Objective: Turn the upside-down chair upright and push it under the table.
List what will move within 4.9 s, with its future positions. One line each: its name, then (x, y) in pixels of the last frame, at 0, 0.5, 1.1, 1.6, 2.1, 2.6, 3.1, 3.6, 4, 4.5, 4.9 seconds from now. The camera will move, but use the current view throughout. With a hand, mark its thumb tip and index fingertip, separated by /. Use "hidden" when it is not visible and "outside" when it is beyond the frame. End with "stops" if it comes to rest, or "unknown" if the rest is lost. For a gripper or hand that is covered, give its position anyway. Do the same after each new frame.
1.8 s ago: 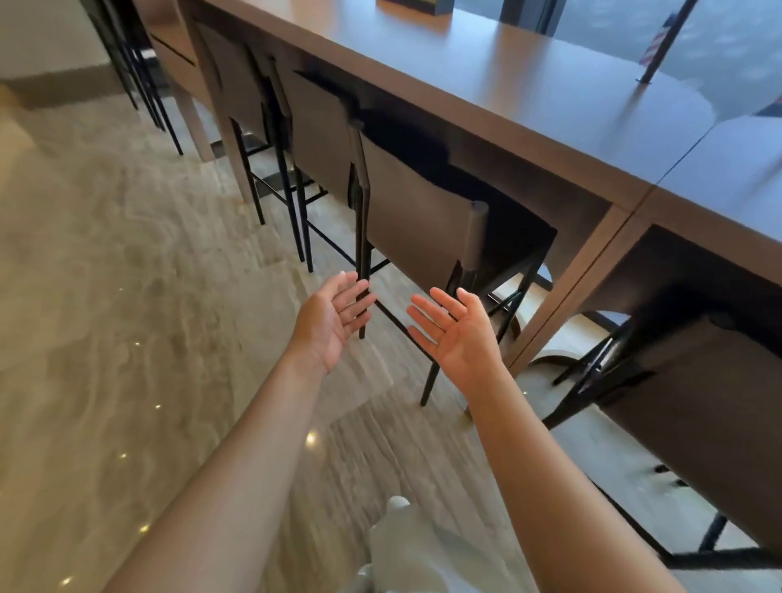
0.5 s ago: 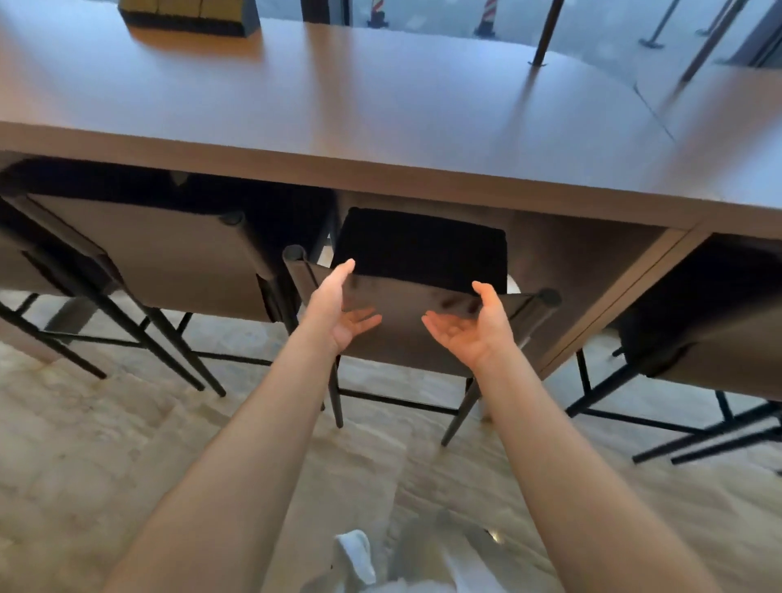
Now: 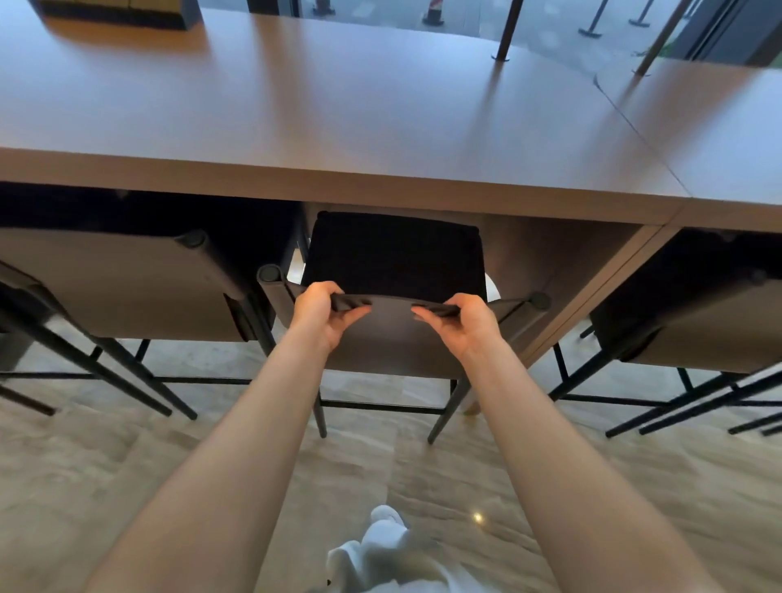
grey-backed bar stool with black seat: (393, 312) (395, 303) (393, 309) (389, 297) (391, 302) (390, 294) (389, 294) (390, 296) (392, 296) (397, 301) (397, 301)
left hand: (345, 294)/(344, 282) (350, 280)/(350, 267) (349, 290)/(347, 275) (343, 271)/(339, 258) (345, 278)/(345, 264) (346, 266)/(347, 254) (346, 268)/(347, 258) (345, 270)/(348, 262) (346, 272)/(348, 262) (317, 263)/(318, 271) (203, 309)/(222, 309)
right hand: (438, 309)/(444, 292) (442, 293)/(447, 275) (440, 302)/(444, 285) (433, 289)/(440, 268) (436, 295)/(442, 274) (432, 283)/(436, 265) (433, 285)/(438, 266) (437, 284)/(440, 266) (440, 284)/(439, 269) (421, 269)/(423, 281) (306, 291)/(302, 304)

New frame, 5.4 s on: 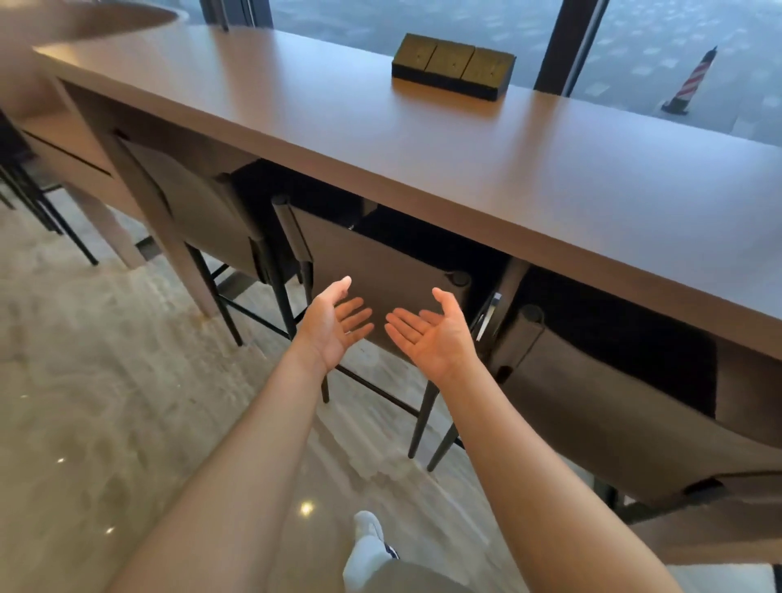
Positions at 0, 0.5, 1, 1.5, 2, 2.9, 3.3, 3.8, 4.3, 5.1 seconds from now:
left hand: (352, 282)/(351, 293) (339, 234)/(336, 251) (333, 209)/(328, 223) (328, 234)/(335, 227) (324, 235)/(328, 222) (322, 232)/(324, 221) (323, 230)/(325, 220) (324, 231)/(328, 223) (304, 221)/(307, 231) (106, 216)/(130, 230)
right hand: (427, 287)/(419, 310) (404, 249)/(407, 286) (391, 245)/(402, 257) (387, 257)/(403, 252) (382, 256)/(390, 248) (378, 260)/(396, 256) (379, 258)/(393, 252) (383, 258)/(392, 250) (376, 245)/(394, 264) (196, 244)/(196, 254)

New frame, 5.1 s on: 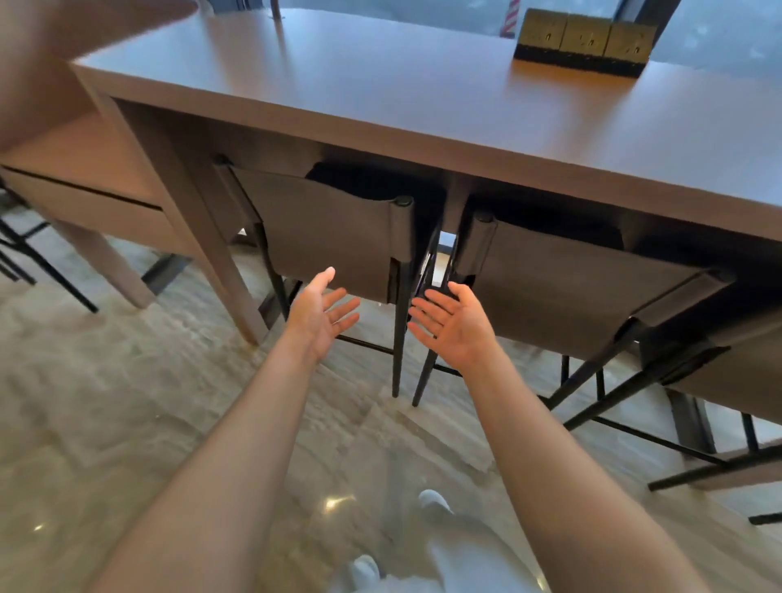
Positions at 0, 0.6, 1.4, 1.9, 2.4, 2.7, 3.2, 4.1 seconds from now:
grey-backed bar stool with black seat: (332, 232) (332, 232) (332, 227) (316, 224) (313, 219) stops
left hand: (333, 272)/(332, 280) (282, 199)/(286, 220) (282, 173)/(289, 186) (272, 189)/(278, 186) (271, 185)/(276, 184) (268, 170)/(274, 177) (241, 175)/(257, 195) outside
right hand: (444, 285)/(420, 295) (369, 210)/(372, 247) (353, 197)/(357, 204) (339, 203)/(345, 202) (342, 200)/(338, 202) (343, 190)/(355, 211) (323, 187)/(309, 209) (44, 197)/(28, 219)

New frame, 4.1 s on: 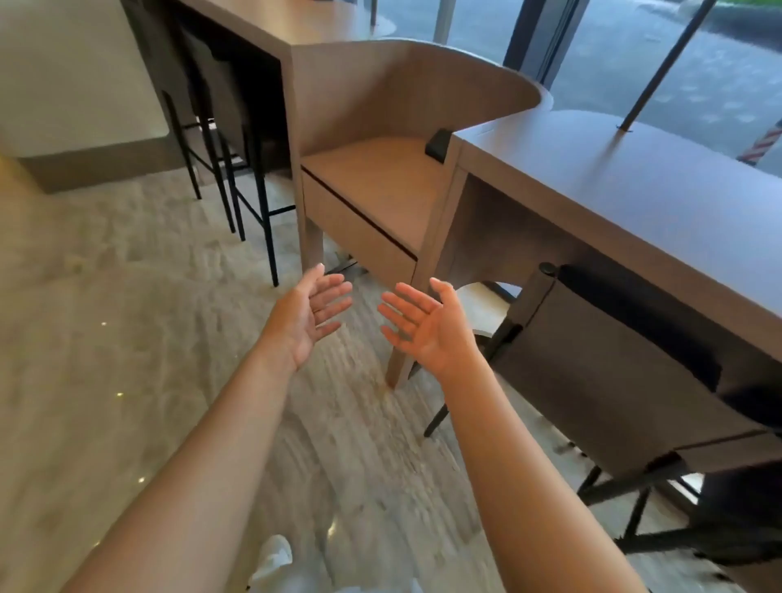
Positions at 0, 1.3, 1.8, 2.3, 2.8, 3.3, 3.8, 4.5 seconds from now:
left hand: (324, 266)/(348, 278) (109, 93)/(130, 102) (76, 54)/(92, 65) (86, 38)/(101, 50) (147, 25)/(158, 39) (193, 28)/(201, 50) (206, 50)/(213, 59) (198, 53)/(205, 55)
right hand: (428, 281)/(396, 289) (191, 104)/(177, 119) (159, 70)/(150, 84) (162, 59)/(165, 76) (178, 37)/(196, 73) (208, 45)/(220, 66) (212, 58)/(213, 54) (213, 64)/(217, 62)

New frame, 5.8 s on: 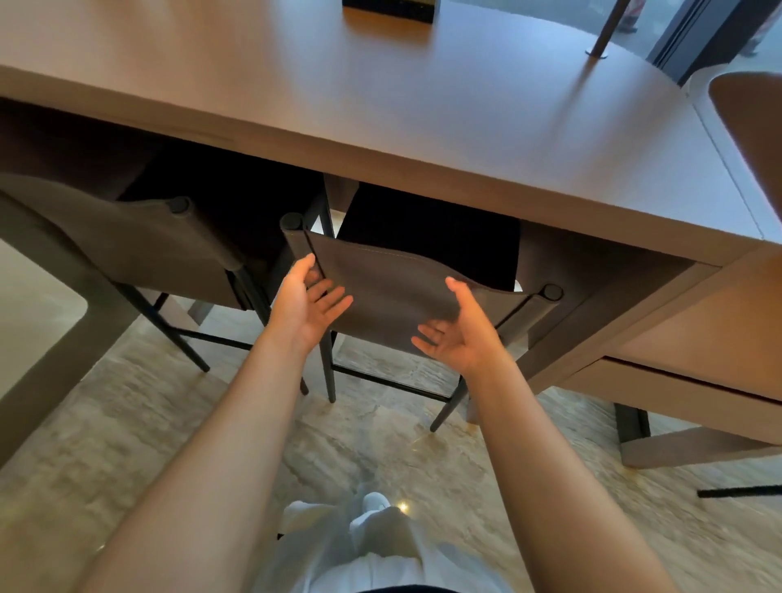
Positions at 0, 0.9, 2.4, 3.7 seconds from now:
left hand: (319, 258)/(322, 273) (46, 274)/(96, 286) (47, 188)/(61, 181) (52, 187)/(56, 174)
right hand: (437, 281)/(449, 302) (163, 293)/(178, 316) (118, 205)/(134, 196) (121, 207)/(132, 194)

